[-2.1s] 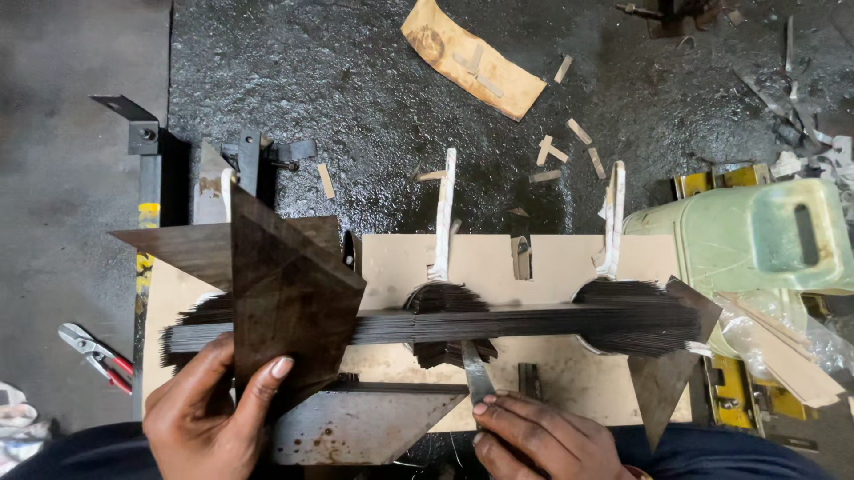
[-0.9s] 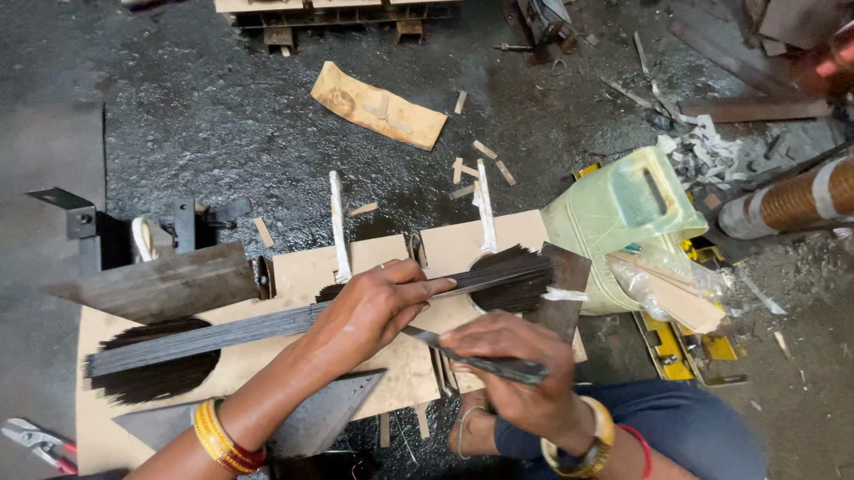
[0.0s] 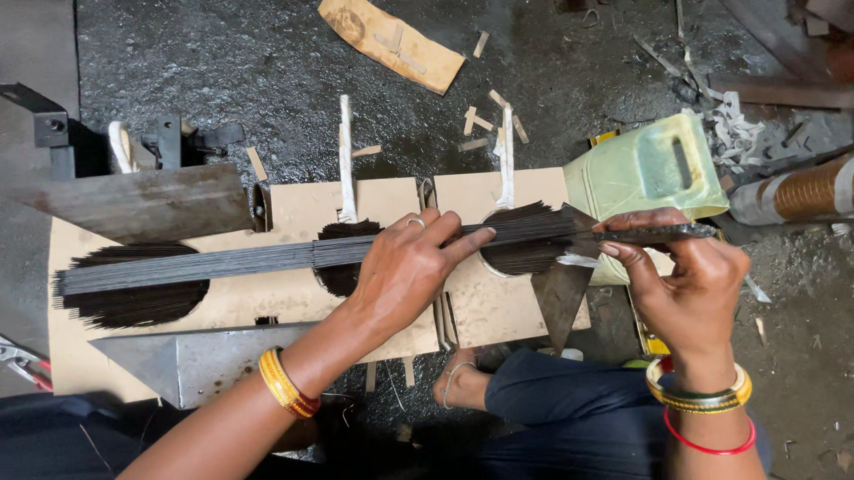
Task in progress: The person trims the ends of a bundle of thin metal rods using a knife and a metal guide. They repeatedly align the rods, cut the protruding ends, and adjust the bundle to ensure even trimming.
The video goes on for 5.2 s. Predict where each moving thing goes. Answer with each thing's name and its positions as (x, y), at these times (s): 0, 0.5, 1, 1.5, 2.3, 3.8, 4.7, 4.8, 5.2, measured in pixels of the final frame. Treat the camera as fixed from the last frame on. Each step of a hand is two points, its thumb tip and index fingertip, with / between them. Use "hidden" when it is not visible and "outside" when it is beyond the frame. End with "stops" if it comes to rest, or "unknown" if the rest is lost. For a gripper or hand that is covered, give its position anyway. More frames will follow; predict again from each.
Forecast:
flat steel knife: (640, 235) (640, 236) (633, 230) (602, 233) (598, 283) (643, 248) (461, 319) stops
left hand: (449, 255)/(488, 227) (448, 255)/(486, 226) (446, 259)/(483, 230) (447, 262)/(485, 236) (457, 264)/(492, 235) (458, 275)/(497, 240) (396, 295)/(406, 255) (386, 294)/(382, 259) (345, 297)/(359, 260)
right hand: (611, 235)/(618, 224) (609, 237)/(616, 223) (599, 233)/(604, 222) (585, 241)/(576, 230) (599, 280)/(588, 272) (627, 255)/(625, 247) (464, 333)/(451, 313) (458, 339)/(445, 319) (444, 343)/(441, 325)

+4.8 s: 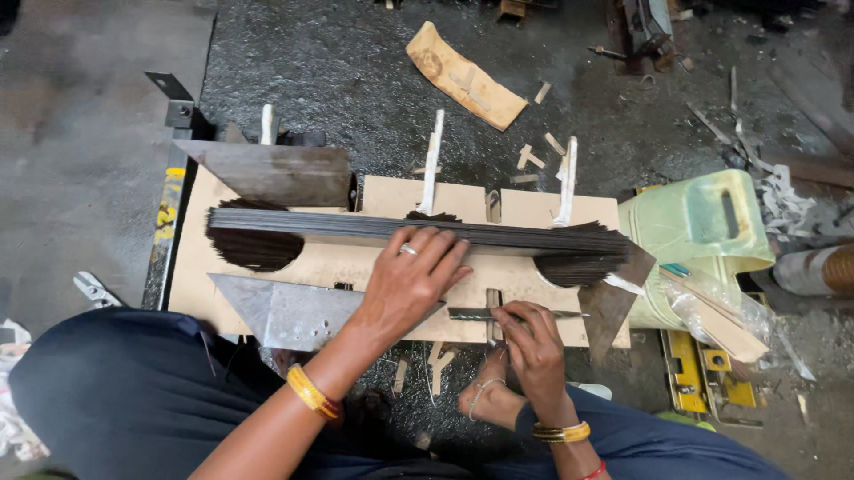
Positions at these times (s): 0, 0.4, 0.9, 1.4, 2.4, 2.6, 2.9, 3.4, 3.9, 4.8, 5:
left hand: (456, 270)/(459, 238) (423, 264)/(442, 233) (424, 262)/(439, 235) (421, 261)/(435, 238) (424, 259)/(435, 245) (414, 260)/(433, 243) (420, 261)/(433, 245) (417, 260)/(428, 247) (417, 257)/(426, 250) (419, 251)/(424, 244) (436, 267)/(440, 247)
right hand: (504, 330)/(497, 308) (493, 330)/(493, 313) (616, 251)/(624, 249) (614, 257)/(629, 262) (620, 257)/(636, 262) (618, 256)/(632, 260) (616, 257)/(635, 264) (616, 257)/(636, 264) (612, 255)/(632, 260) (609, 254)/(627, 263) (621, 261)/(636, 263)

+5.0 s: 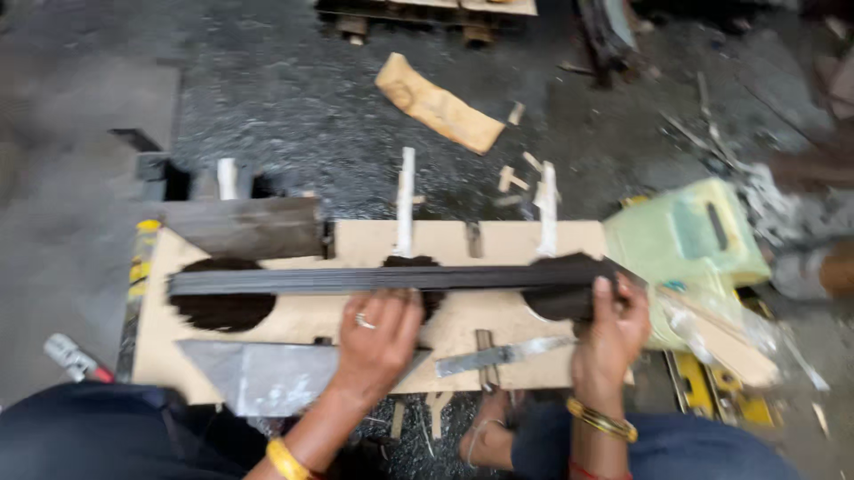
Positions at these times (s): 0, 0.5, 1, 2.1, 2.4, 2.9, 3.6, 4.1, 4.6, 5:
flat steel knife: (502, 355) (502, 355) (502, 355) (502, 355) (502, 355) (517, 368) (467, 360) (456, 366) (480, 360) (485, 359)
left hand: (408, 314)/(411, 294) (408, 322)/(412, 291) (408, 301)/(409, 285) (400, 290)/(403, 277) stops
right hand: (601, 288)/(617, 289) (616, 276)/(625, 275) (610, 279)/(623, 283) (601, 205)/(621, 171) (567, 201)/(587, 166) (469, 392)/(452, 355) (453, 427)/(460, 421) (445, 428)/(448, 425) (491, 406)/(482, 381) (507, 408)/(505, 376)

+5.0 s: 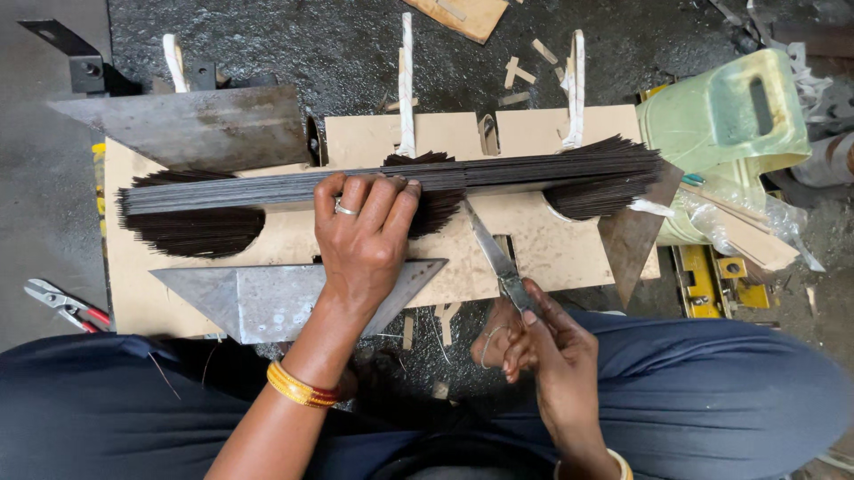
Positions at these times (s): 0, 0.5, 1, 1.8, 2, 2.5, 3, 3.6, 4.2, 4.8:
flat steel knife: (504, 271) (502, 266) (483, 271) (527, 264) (538, 240) stops
left hand: (410, 198)/(410, 182) (414, 194)/(412, 182) (414, 197)/(414, 182) (410, 207)/(419, 181) (413, 209)/(422, 184) (417, 204)/(424, 187) (421, 200)/(426, 192) (525, 250)/(538, 204) (533, 221)/(544, 171) (543, 186)/(540, 179)
right hand: (528, 317)/(524, 286) (532, 309)/(527, 282) (497, 316)/(495, 287) (562, 303)/(548, 275) (548, 265)/(551, 237) (632, 175)/(642, 170) (640, 174)/(657, 177) (639, 162)/(655, 164) (615, 178)/(618, 169) (627, 173)/(623, 175)

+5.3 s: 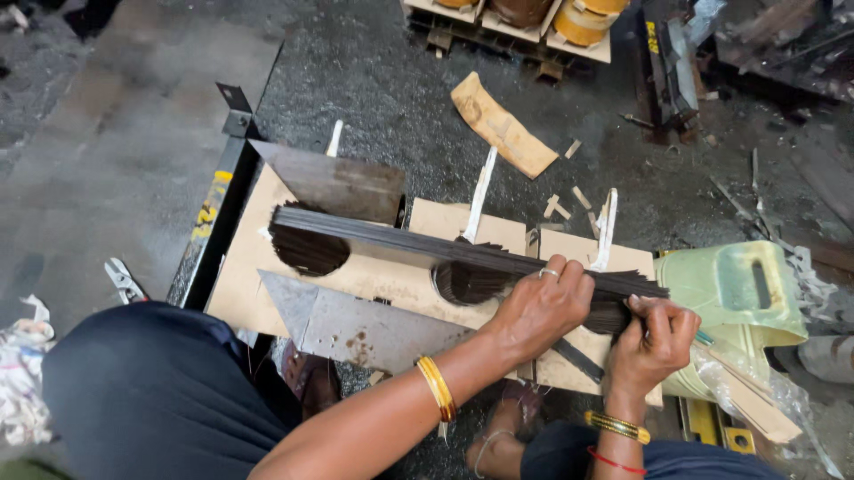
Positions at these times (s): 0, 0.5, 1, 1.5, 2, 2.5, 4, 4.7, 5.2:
dark angle-cut metal sheet: hidden hidden hidden hidden hidden hidden (357, 324) (362, 317) (476, 331)
left hand: (567, 293)/(566, 288) (572, 308)/(564, 313) (568, 308)/(568, 303) (462, 280)/(472, 258) (468, 277)/(473, 265) (475, 304)/(488, 272) (296, 340)/(325, 269) (290, 332)/(321, 256) (423, 344)/(428, 272)
right hand: (636, 304)/(634, 309) (632, 305)/(631, 305) (628, 303)/(629, 303) (571, 298)/(578, 289) (570, 296)/(576, 291) (575, 292)/(578, 292) (376, 373)/(398, 298) (379, 365)/(404, 291) (486, 370)/(527, 304)

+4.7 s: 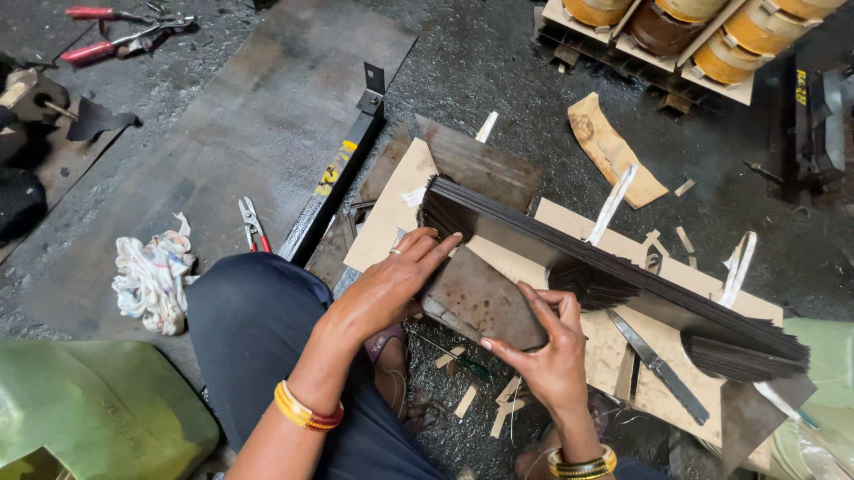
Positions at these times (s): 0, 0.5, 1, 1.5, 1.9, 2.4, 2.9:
dark angle-cut metal sheet: (478, 299) (603, 337) (847, 353) (832, 353) (831, 349) (809, 345) (766, 334)
left hand: (410, 296)/(457, 233) (548, 336)/(566, 268) (647, 367)/(677, 296) (644, 370)/(671, 306) (643, 365)/(671, 306) (628, 328)/(648, 284) (639, 298)/(661, 280)
right hand: (482, 348)/(519, 284) (600, 379)/(663, 324) (850, 355)/outside (834, 354)/(837, 321) (834, 355)/(836, 320) (796, 356)/(772, 311) (729, 341)/(707, 299)

